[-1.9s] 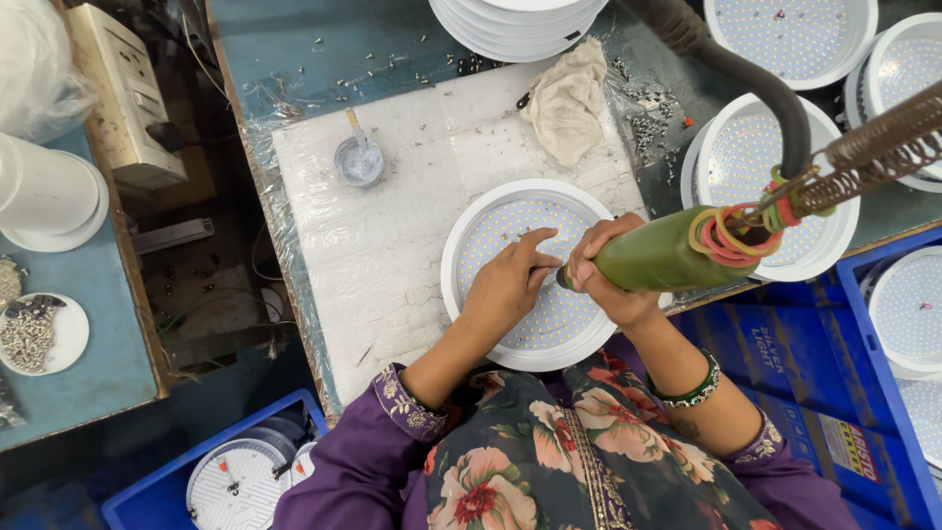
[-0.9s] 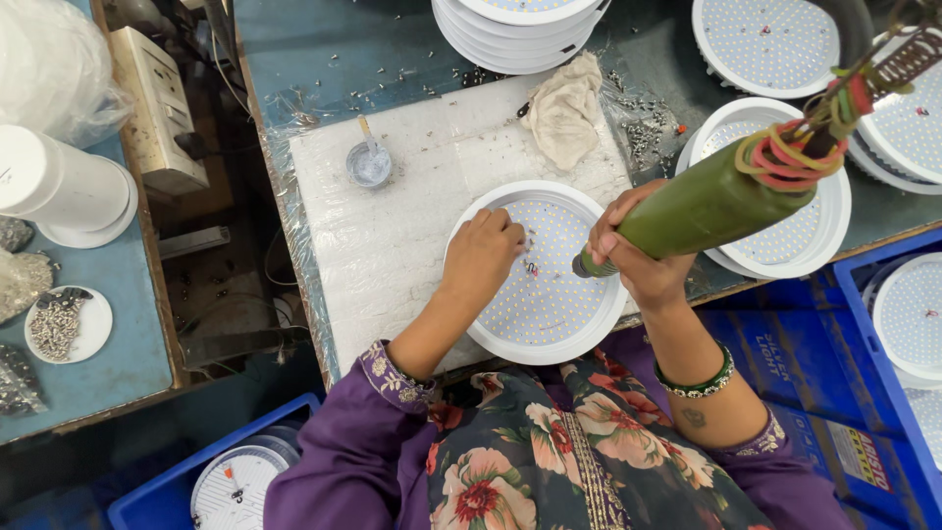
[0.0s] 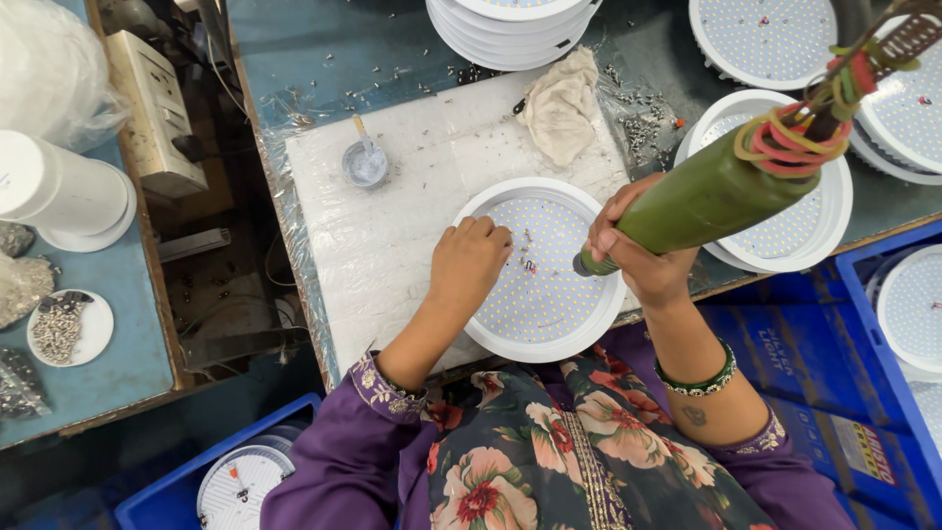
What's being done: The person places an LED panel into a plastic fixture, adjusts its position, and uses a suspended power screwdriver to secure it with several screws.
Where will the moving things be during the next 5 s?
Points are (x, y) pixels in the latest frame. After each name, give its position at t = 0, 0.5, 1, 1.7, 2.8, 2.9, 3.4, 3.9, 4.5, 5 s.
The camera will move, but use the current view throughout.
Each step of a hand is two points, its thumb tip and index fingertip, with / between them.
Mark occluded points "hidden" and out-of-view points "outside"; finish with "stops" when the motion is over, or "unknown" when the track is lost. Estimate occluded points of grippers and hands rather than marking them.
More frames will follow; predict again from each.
green power screwdriver: (699, 200) (690, 203) (696, 198) (679, 197) (644, 203) (645, 207) (586, 207) (560, 212) (545, 210) (669, 190)
left hand: (511, 254)/(507, 245) (514, 254)/(513, 238) (490, 230)/(486, 221) (519, 280)/(511, 272) (521, 270)/(511, 237) (521, 271)/(509, 235) (498, 265)/(497, 225) (495, 265)/(495, 230) (492, 266)/(490, 232) (545, 256)/(551, 244)
right hand: (603, 231)/(622, 211) (595, 236)/(615, 217) (600, 236)/(620, 211) (568, 237)/(589, 213) (550, 242)/(570, 216) (549, 244)/(570, 218) (520, 234)/(533, 214) (501, 251)/(512, 226) (495, 243)/(501, 224) (599, 229)/(610, 216)

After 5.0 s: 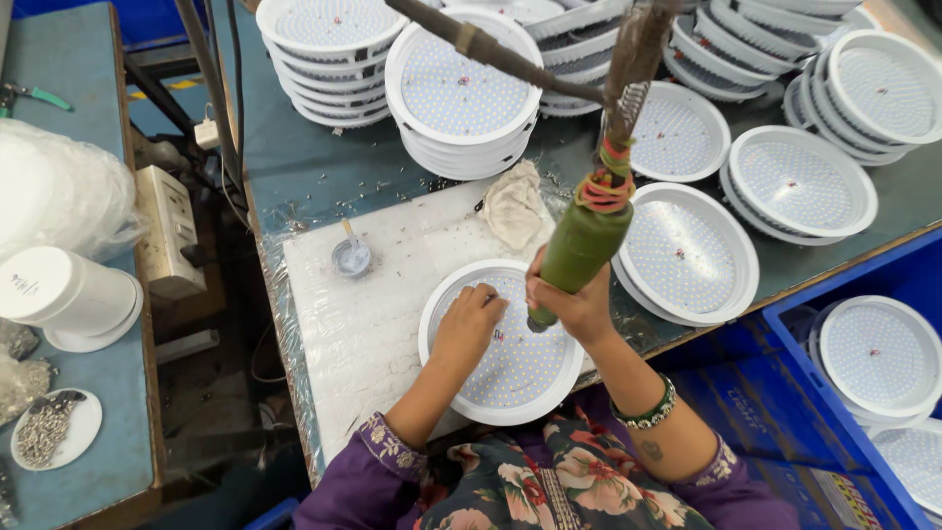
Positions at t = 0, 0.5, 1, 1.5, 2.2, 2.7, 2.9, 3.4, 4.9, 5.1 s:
green power screwdriver: (580, 247) (610, 263) (597, 263) (587, 251) (592, 248) (598, 246) (594, 250) (561, 254) (536, 264) (545, 250)
left hand: (499, 316)/(503, 305) (475, 321)/(484, 313) (485, 307)/(486, 300) (503, 338)/(504, 328) (504, 334)/(492, 298) (504, 329)/(490, 292) (503, 331)/(489, 293) (495, 313)/(487, 272) (486, 316)/(483, 284) (485, 318)/(489, 298)
right hand: (531, 283)/(538, 271) (561, 303)/(566, 285) (551, 299)/(557, 282) (529, 287)/(537, 269) (517, 290)/(530, 270) (520, 286)/(534, 265) (517, 289)/(531, 270) (503, 277)/(516, 261) (488, 288)/(497, 273) (498, 280)/(505, 266)

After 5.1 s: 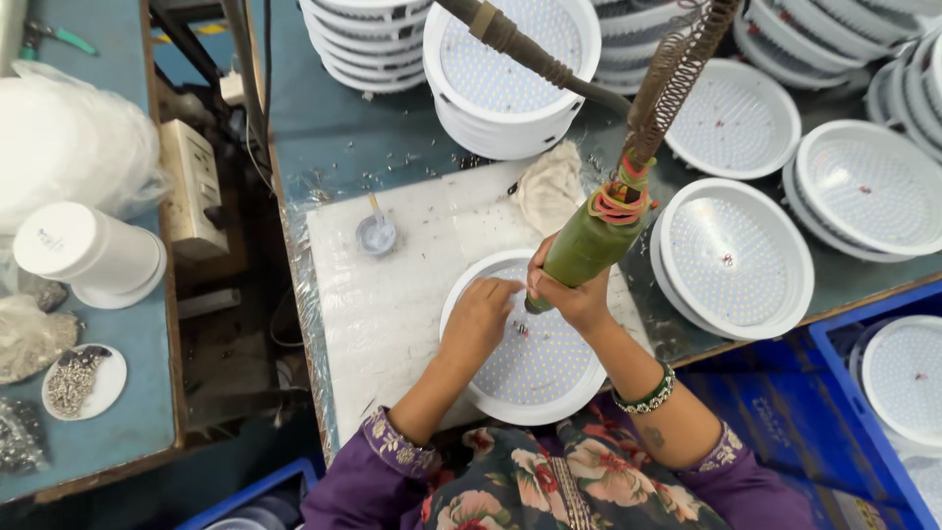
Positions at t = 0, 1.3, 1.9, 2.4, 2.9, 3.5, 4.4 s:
green power screwdriver: (587, 244) (634, 257) (638, 261) (629, 268) (592, 287) (579, 306) (630, 260)
left hand: (512, 306)/(518, 286) (522, 321)/(521, 317) (525, 331)/(521, 303) (524, 330)/(518, 300) (511, 337)/(513, 294) (507, 340)/(510, 299) (480, 316)/(482, 291)
right hand: (533, 271)/(542, 257) (558, 298)/(572, 275) (557, 296)/(571, 276) (552, 305)/(563, 282) (529, 310)/(543, 291) (519, 328)/(532, 308) (556, 295)/(568, 273)

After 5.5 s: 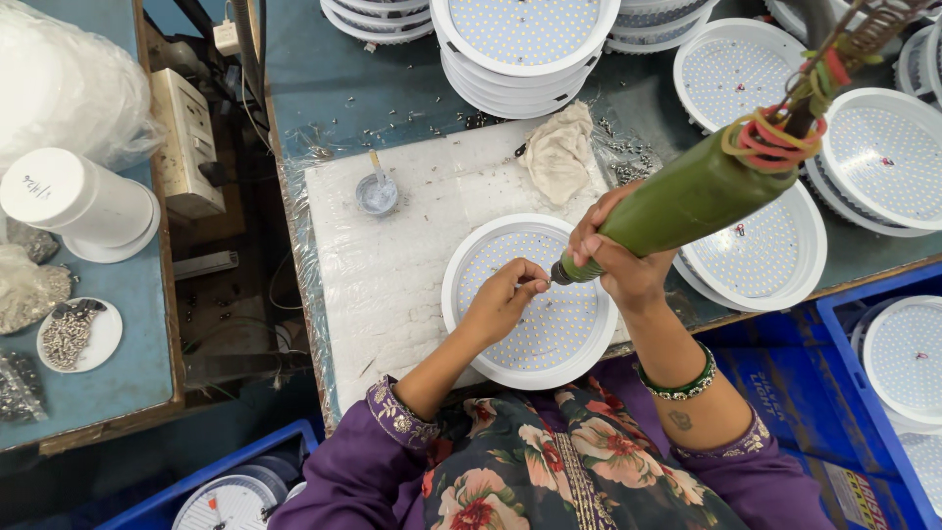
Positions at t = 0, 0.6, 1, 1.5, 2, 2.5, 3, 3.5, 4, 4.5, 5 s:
green power screwdriver: (683, 200) (644, 185) (620, 171) (622, 171) (621, 175) (602, 166) (600, 156) (617, 171) stops
left hand: (542, 285)/(542, 281) (539, 250)/(538, 242) (532, 240)/(535, 231) (530, 240)/(532, 230) (529, 238)/(530, 228) (523, 232)/(532, 222) (524, 237)/(531, 228) (526, 241)/(534, 235) (526, 251)/(534, 242) stops
right hand: (590, 238)/(604, 216) (570, 205)/(585, 189) (561, 196)/(568, 184) (558, 198)/(565, 182) (550, 200)/(565, 182) (540, 193)/(552, 178) (546, 191)/(552, 190) (561, 205)/(569, 192) stops

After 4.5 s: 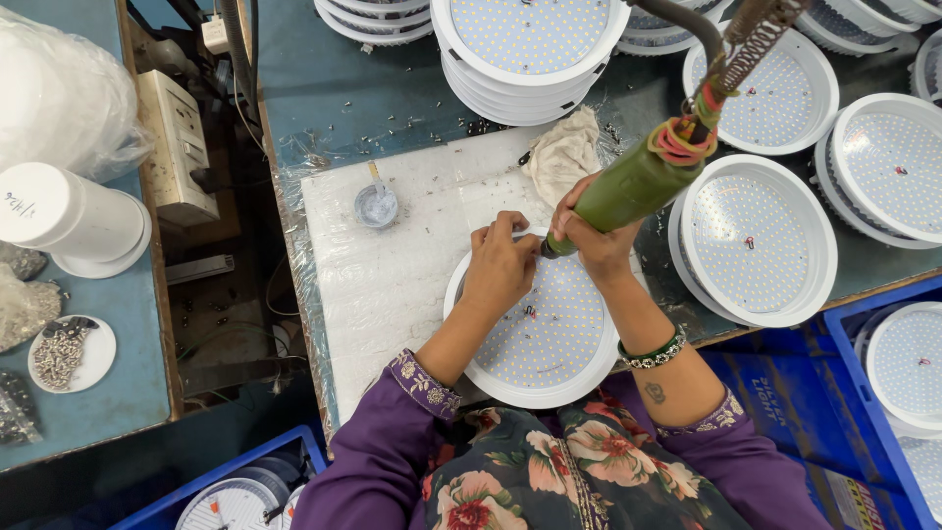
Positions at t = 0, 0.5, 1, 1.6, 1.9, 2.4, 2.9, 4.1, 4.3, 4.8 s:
green power screwdriver: (633, 187) (628, 190) (622, 187) (609, 177) (608, 177) (609, 180) (609, 183) (604, 172) (611, 173) (615, 182)

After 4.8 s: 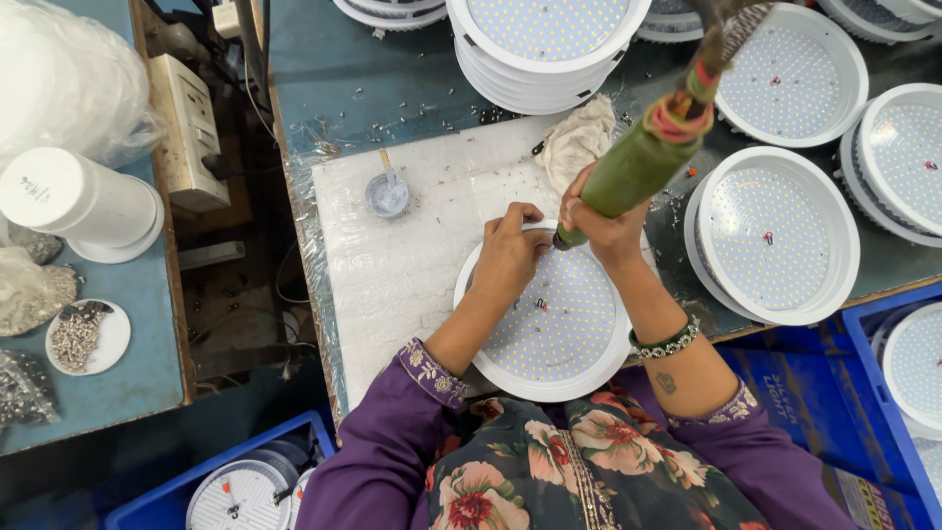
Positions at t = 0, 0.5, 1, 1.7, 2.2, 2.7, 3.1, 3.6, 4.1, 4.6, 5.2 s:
green power screwdriver: (633, 171) (650, 169) (717, 189) (778, 279) (788, 295) (791, 300) (742, 301) (726, 301) (731, 301) (726, 296) (720, 282)
left hand: (542, 248)/(547, 242) (545, 250)/(549, 242) (509, 272)/(508, 257) (526, 307)/(521, 301) (593, 334)/(588, 312) (598, 329)/(598, 302) (604, 309)/(613, 274) (599, 312)/(611, 277) (599, 338)/(617, 277) stops
right hand: (572, 198)/(582, 194) (585, 204)/(595, 195) (632, 227)/(644, 205) (673, 307)/(689, 282) (659, 315)/(677, 295) (663, 316)/(681, 294) (649, 300)/(670, 284) (641, 302)/(659, 286) (640, 298)/(662, 286) (638, 297)/(659, 285) (636, 291)/(656, 278)

